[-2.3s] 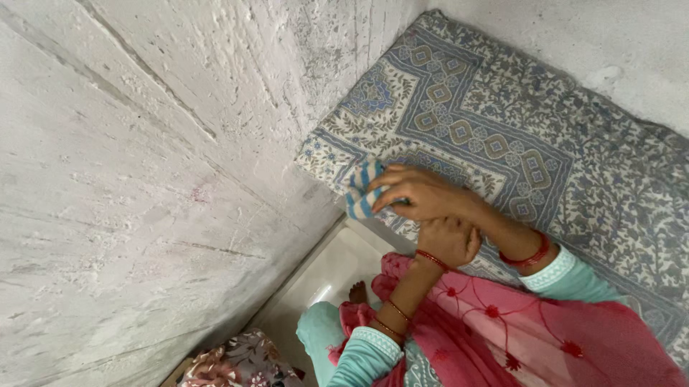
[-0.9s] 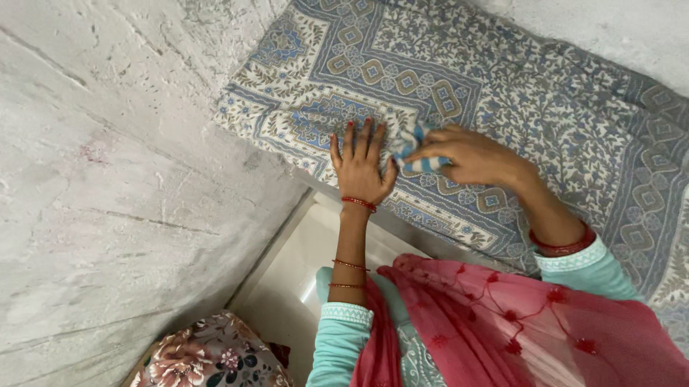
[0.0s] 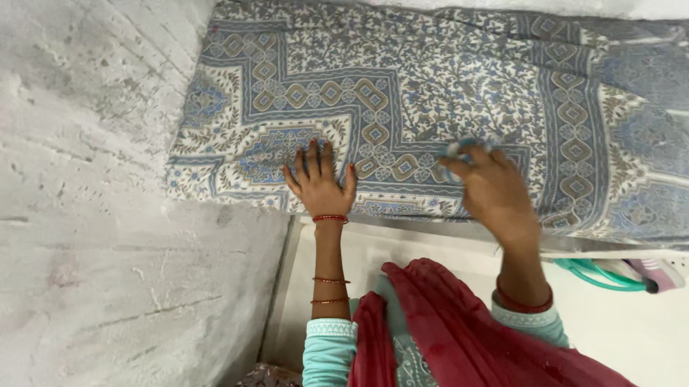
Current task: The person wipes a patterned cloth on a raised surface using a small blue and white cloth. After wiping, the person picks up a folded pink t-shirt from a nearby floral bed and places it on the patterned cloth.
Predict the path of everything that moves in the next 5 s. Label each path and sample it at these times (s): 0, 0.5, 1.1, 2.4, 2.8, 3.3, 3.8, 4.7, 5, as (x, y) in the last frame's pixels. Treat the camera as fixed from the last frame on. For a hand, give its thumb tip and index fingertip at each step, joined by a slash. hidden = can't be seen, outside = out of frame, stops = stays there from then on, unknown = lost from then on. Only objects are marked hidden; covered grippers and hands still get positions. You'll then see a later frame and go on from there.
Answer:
small blue and white striped cloth: (465, 156) (460, 162) (526, 165) (644, 70) (683, 124) (631, 164) (611, 183) outside (687, 200)
left hand: (348, 161)/(327, 144) (375, 171)/(332, 141) (435, 179)/(416, 158) (471, 178)/(464, 161) (489, 178)/(476, 163) (576, 219)/(591, 198) (568, 216)/(566, 202) (589, 219)/(592, 194) (632, 218)/(639, 190)
right hand: (472, 177)/(443, 160) (470, 191)/(442, 175) (534, 191)/(520, 162) (615, 97)/(615, 68) (687, 142)/(684, 116) (635, 197)/(624, 169) (608, 218)/(600, 188) outside (676, 228)/outside

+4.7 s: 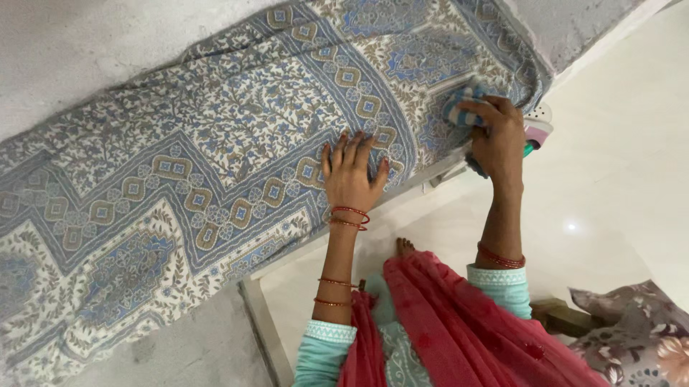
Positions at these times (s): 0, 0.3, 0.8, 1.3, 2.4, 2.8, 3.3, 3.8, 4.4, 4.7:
small blue and white striped cloth: (469, 108) (430, 93) (442, 47) (384, 30) (478, 36) (507, 63) (503, 82) (443, 85) (390, 17) (359, 25)
left hand: (384, 156)/(372, 135) (415, 130)/(403, 106) (415, 117)/(405, 92) (415, 117)/(398, 91) (417, 118)/(397, 91) (420, 118)/(399, 89) (437, 126)/(397, 92) (426, 122)/(396, 93) (420, 120)/(393, 95) (417, 120)/(393, 97)
right hand: (480, 129)/(462, 101) (443, 118)/(435, 86) (445, 79)/(437, 48) (394, 62)/(382, 33) (468, 70)/(462, 38) (515, 80)/(513, 49) (510, 110)/(488, 93) (437, 102)/(420, 87) (404, 24)/(383, 11) (348, 75)/(324, 59)

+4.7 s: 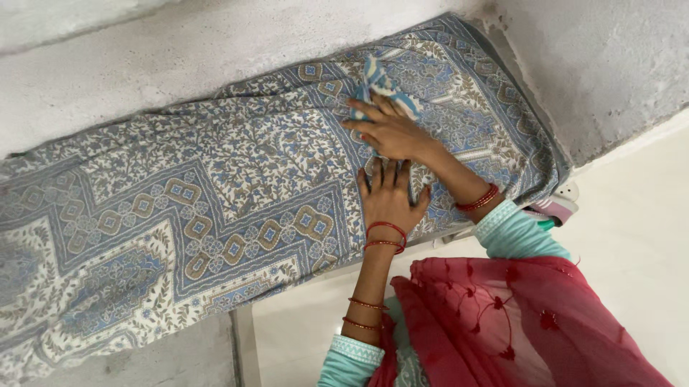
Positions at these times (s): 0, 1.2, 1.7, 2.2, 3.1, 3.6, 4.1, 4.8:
small blue and white striped cloth: (382, 94) (433, 139) (351, 155) (255, 185) (262, 176) (271, 165) (264, 166) (201, 193)
left hand: (426, 187)/(405, 162) (415, 196)/(401, 169) (314, 210)/(300, 195) (303, 215)/(280, 199) (303, 219)/(282, 203) (292, 209)/(275, 196) (285, 220)/(267, 206) (208, 260)/(191, 250)
right hand: (366, 134)/(345, 118) (452, 163)/(437, 137) (376, 171)/(359, 157) (276, 196)/(257, 186) (291, 195)/(268, 190) (298, 181)/(277, 169) (289, 182)/(268, 173) (220, 192)/(198, 181)

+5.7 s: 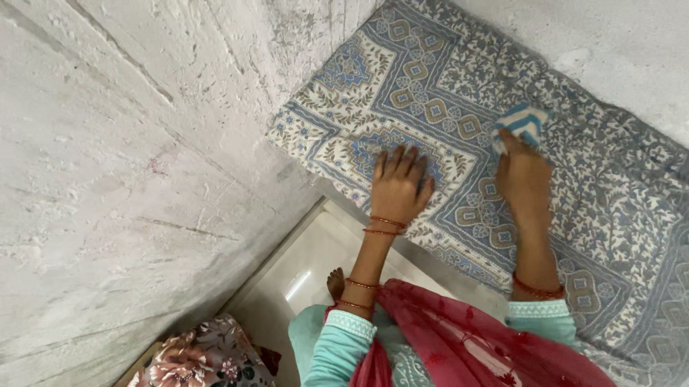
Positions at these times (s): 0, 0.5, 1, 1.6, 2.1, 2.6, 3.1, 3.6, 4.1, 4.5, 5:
small blue and white striped cloth: (519, 127) (425, 56) (368, 46) (303, 156) (386, 99) (413, 56) (511, 68) (479, 75) (422, 156) (456, 131) (485, 116)
left hand: (430, 177)/(423, 159) (423, 173)/(421, 151) (422, 172)/(421, 146) (430, 182)/(424, 154) (418, 169)/(416, 143) (417, 169)/(417, 143) (413, 171)/(416, 146) (408, 173)/(412, 148) (410, 169)/(399, 139) (410, 172)/(408, 147) (409, 174)/(412, 150)
right hand: (506, 154)/(503, 128) (427, 77)/(420, 56) (385, 65)/(370, 45) (340, 172)/(325, 175) (411, 128)/(389, 121) (420, 87)/(406, 69) (531, 96)/(523, 76) (490, 103)/(478, 78) (445, 176)/(422, 170) (455, 166)/(439, 145) (486, 155)/(470, 131)

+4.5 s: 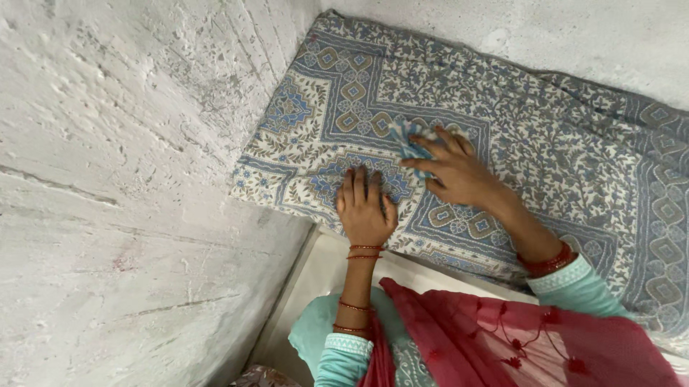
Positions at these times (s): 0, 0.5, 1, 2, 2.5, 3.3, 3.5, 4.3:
small blue and white striped cloth: (416, 143) (439, 119) (548, 121) (545, 214) (622, 249) (665, 251) (674, 224) outside
left hand: (384, 195)/(374, 172) (384, 197)/(379, 174) (426, 198)/(418, 179) (504, 226)/(501, 212) (575, 259)/(580, 244) (641, 273)/(645, 256) (639, 276)/(640, 256) (648, 283)/(640, 256)
right hand: (426, 176)/(404, 162) (453, 155)/(429, 137) (547, 163)/(533, 134) (553, 262)/(544, 228) (614, 295)/(609, 260) (677, 289)/(662, 260) (675, 242)/(667, 215) outside

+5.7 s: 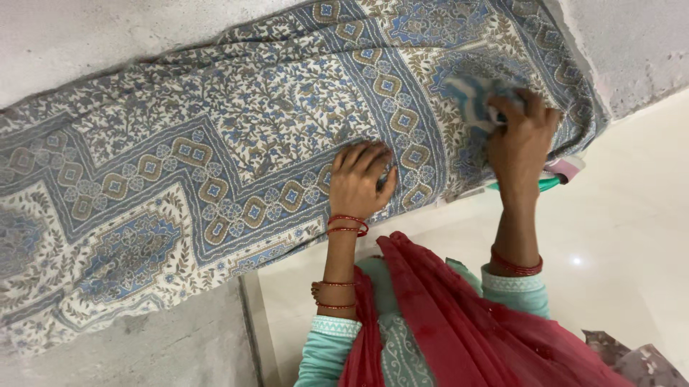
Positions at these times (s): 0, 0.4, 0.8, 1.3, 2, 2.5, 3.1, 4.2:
small blue and white striped cloth: (479, 102) (471, 122) (549, 129) (469, 82) (395, 59) (380, 60) (294, 154) (153, 154)
left hand: (391, 167)/(387, 157) (393, 166)/(390, 155) (393, 167)/(391, 157) (393, 168)/(390, 155) (392, 171)/(384, 152) (374, 168)/(369, 154) (290, 205)/(287, 191) (121, 265)/(118, 256)
right hand: (508, 123)/(490, 102) (457, 164)/(452, 143) (529, 155)/(532, 127) (474, 113)/(459, 81) (394, 101)/(376, 73) (374, 92)/(362, 51) (304, 177)/(271, 173) (178, 179)/(137, 169)

